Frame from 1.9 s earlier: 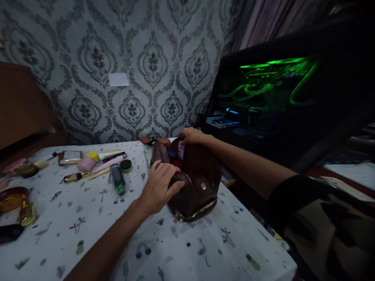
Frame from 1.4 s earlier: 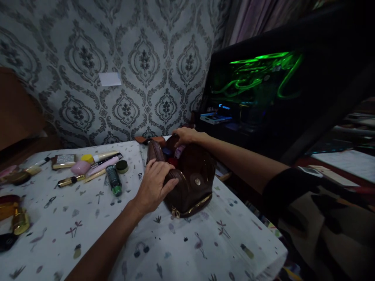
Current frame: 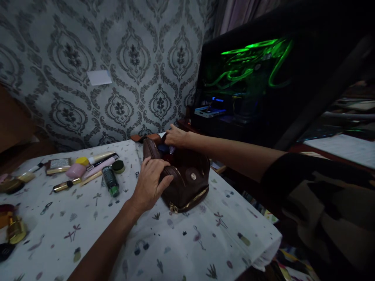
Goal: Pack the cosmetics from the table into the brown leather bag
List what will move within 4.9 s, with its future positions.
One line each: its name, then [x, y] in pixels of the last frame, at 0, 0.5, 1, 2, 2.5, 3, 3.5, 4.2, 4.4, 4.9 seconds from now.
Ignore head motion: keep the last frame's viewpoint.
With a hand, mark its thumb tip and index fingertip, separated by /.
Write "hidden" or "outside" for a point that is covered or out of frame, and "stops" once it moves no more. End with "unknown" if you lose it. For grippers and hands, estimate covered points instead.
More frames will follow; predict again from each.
right hand: [171, 143]/[170, 145] [172, 141]/[171, 144] [171, 141]/[168, 143] [174, 138]/[173, 136] [170, 137]/[171, 137] [172, 136]/[172, 137] [172, 135]/[172, 136] [171, 136]/[171, 137] [172, 138]/[172, 138] [173, 138]/[164, 134]

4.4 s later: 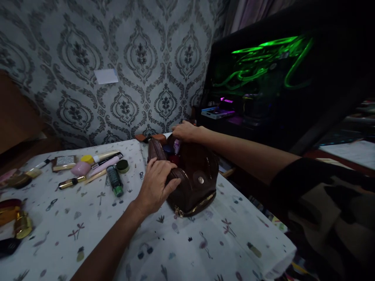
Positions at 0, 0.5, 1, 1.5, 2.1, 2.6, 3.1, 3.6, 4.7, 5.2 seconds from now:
black and gold lipstick: [68, 183] [68, 183] [68, 183] [68, 183] [68, 183] [68, 183] [68, 183] [79, 179] [76, 195] [74, 204]
left hand: [179, 177]/[178, 170] [180, 177]/[179, 170] [179, 179]/[178, 170] [180, 178]/[178, 167] [162, 175]/[159, 157] [110, 169]/[105, 165] [102, 177]/[102, 173] [82, 180]/[76, 179] unknown
right hand: [178, 139]/[177, 139] [179, 139]/[169, 134] [179, 137]/[172, 135] [175, 139]/[170, 132] [158, 181]/[153, 167] [138, 214]/[130, 212] [109, 238]/[105, 242] [110, 240]/[109, 238] stops

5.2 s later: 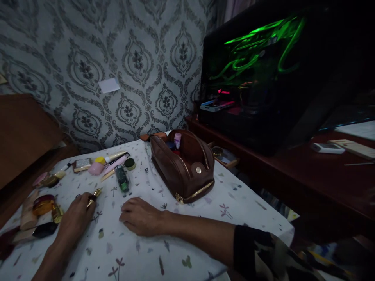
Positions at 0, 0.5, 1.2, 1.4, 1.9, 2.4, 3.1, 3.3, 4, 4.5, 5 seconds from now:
black and gold lipstick: [94, 197] [104, 187] [100, 189] [106, 191] [120, 194] [122, 197] [118, 197] [117, 198] hidden hidden hidden
beige concealer tube with metallic cap: [108, 175] [108, 175] [108, 175] [108, 175] [108, 175] [108, 175] [108, 175] [108, 175] [110, 173] [108, 171] [104, 164]
left hand: [93, 200]/[93, 200] [107, 189]/[107, 184] [103, 182]/[107, 185] [111, 183]/[111, 186] [121, 184]/[119, 188] [119, 184]/[128, 189] [126, 189]/[129, 188] [126, 189]/[128, 191] [110, 177]/[110, 173] [107, 173]/[103, 171] [99, 168]/[96, 169]
right hand: [123, 224]/[122, 221] [124, 223]/[122, 222] [124, 219]/[118, 216] [125, 210]/[121, 198] [123, 210]/[123, 201] [123, 207]/[122, 203] [125, 205]/[122, 200] [124, 205]/[122, 200] [127, 205]/[122, 199] [126, 204]/[123, 202] [130, 201]/[124, 200]

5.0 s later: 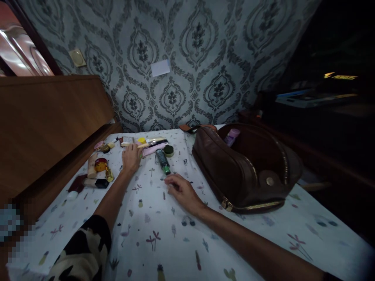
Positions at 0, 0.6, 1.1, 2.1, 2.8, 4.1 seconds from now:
beige concealer tube with metallic cap: [145, 145] [161, 172] [167, 177] [167, 180] stops
left hand: [141, 148]/[138, 148] [153, 170]/[150, 177] [165, 181]/[158, 180] [165, 183]/[160, 186] [165, 184]/[160, 185] [164, 184]/[160, 180]
right hand: [169, 187]/[163, 184] [172, 171]/[172, 167] [170, 173]/[170, 174] [168, 180]/[169, 169] [170, 174]/[171, 176] [173, 172]/[174, 177]

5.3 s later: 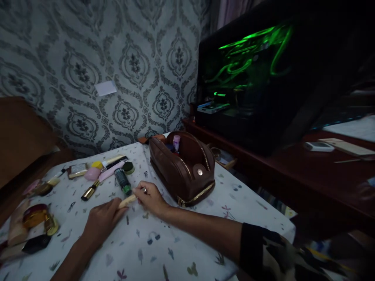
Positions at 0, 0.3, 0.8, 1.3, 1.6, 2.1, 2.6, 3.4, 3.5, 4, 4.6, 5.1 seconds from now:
beige concealer tube with metallic cap: [130, 199] [130, 196] [146, 176] [164, 165] [184, 135] [196, 128] [186, 141] [180, 141] [180, 144] stops
left hand: [125, 205]/[119, 210] [124, 203]/[120, 205] [141, 183]/[142, 184] [162, 168]/[162, 168] [174, 148]/[174, 143] [171, 153]/[171, 148] [169, 155]/[172, 153] [169, 155]/[174, 156] [169, 155]/[174, 157] [169, 156]/[175, 160] stops
right hand: [130, 189]/[138, 195] [132, 184]/[138, 190] [151, 168]/[158, 170] [169, 159]/[169, 159] [191, 125]/[191, 122] [203, 117]/[199, 111] [186, 134]/[179, 129] [180, 139]/[175, 137] [180, 139]/[175, 139] [180, 137]/[179, 140] [178, 136]/[179, 139] [179, 139]/[170, 135]

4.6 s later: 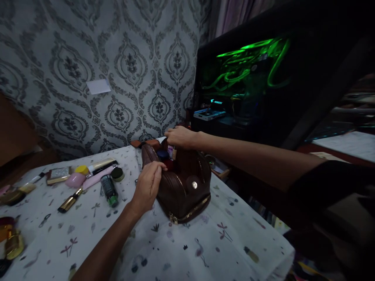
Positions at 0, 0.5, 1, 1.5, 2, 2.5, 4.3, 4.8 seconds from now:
left hand: [160, 167]/[167, 171] [160, 168]/[168, 171] [160, 168]/[168, 172] [160, 168]/[168, 172] [159, 168]/[167, 172] [161, 169]/[167, 172] [117, 257]/[134, 251] [85, 197]/[86, 186]
right hand: [172, 142]/[173, 145] [173, 146]/[164, 140] [175, 143]/[173, 137] [175, 144]/[172, 137] [175, 144]/[174, 138] [169, 152]/[173, 158] [133, 247]/[137, 259] [113, 222]/[108, 219]

